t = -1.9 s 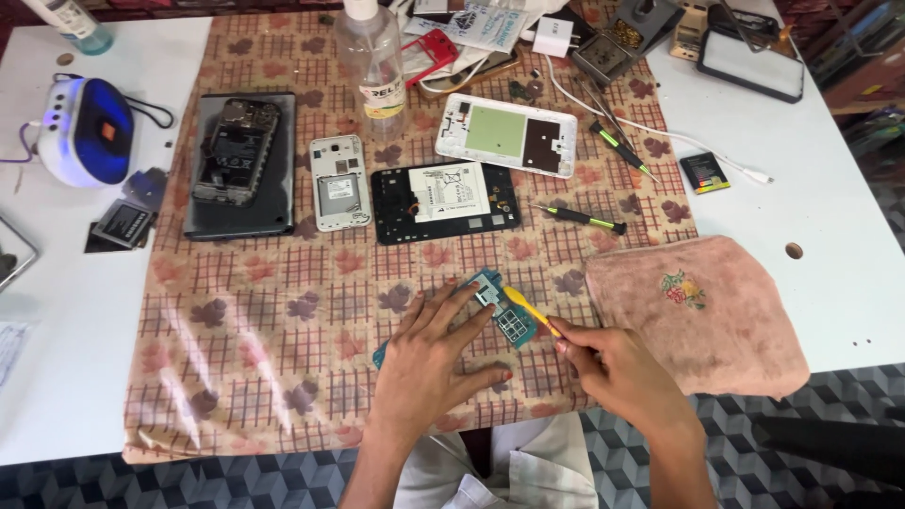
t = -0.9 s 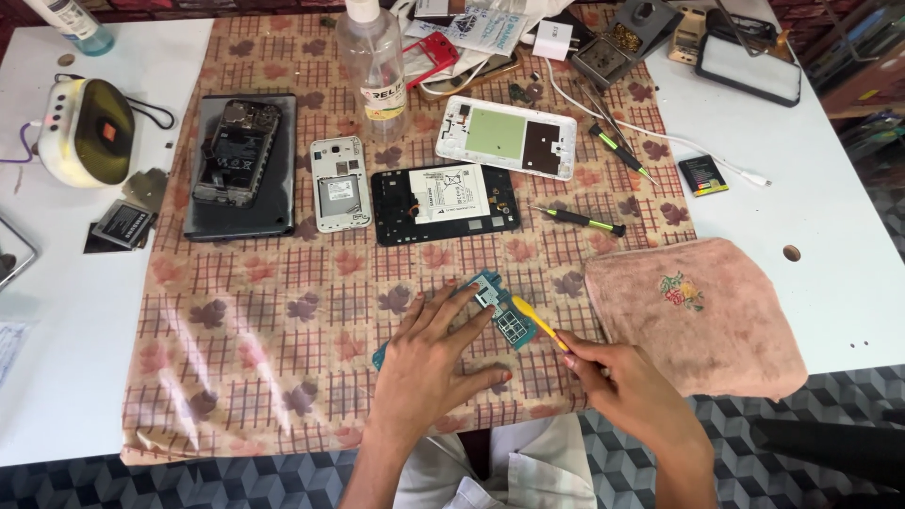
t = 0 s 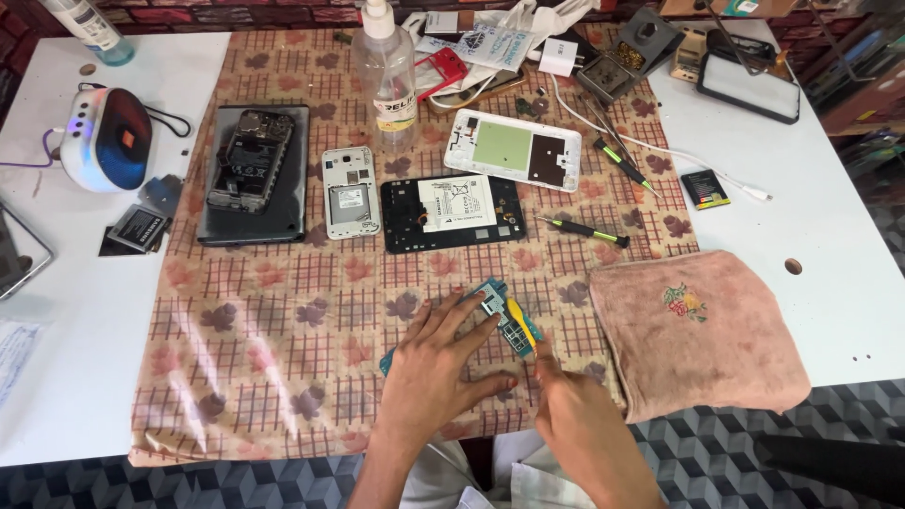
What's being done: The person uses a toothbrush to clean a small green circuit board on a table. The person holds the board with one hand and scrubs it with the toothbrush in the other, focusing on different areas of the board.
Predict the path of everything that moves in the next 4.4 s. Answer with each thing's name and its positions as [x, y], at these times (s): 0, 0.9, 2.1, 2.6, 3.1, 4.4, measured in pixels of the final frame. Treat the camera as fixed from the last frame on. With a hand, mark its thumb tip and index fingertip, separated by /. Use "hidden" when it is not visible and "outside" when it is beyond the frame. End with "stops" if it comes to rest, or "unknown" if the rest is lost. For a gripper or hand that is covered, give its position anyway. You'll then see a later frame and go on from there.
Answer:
yellow toothbrush: [533, 345] [548, 330] [540, 341] [544, 336] [550, 332] [530, 366]
right hand: [549, 399]/[543, 343] [576, 366]/[547, 327] [569, 378]/[547, 332] [560, 364]/[545, 335] [565, 360]/[553, 331] [559, 407]/[538, 364]

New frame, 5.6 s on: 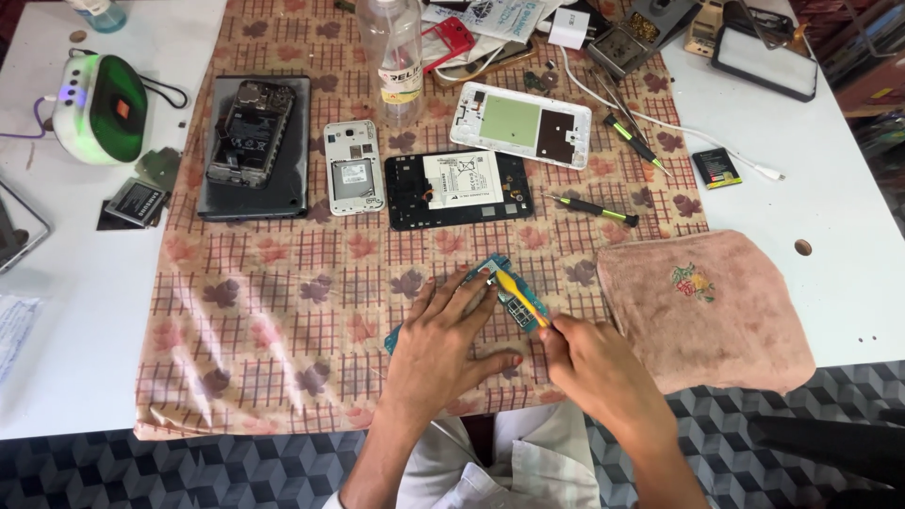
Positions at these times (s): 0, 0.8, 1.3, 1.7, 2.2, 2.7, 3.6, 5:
yellow toothbrush: [539, 317] [531, 304] [528, 298] [541, 321] [537, 314] [545, 333] [571, 279] [555, 334]
right hand: [546, 338]/[551, 338] [542, 319]/[553, 329] [540, 311]/[548, 311] [552, 337]/[551, 337] [544, 327]/[549, 331] [564, 360]/[574, 359] [583, 287]/[584, 283] [568, 348]/[577, 364]

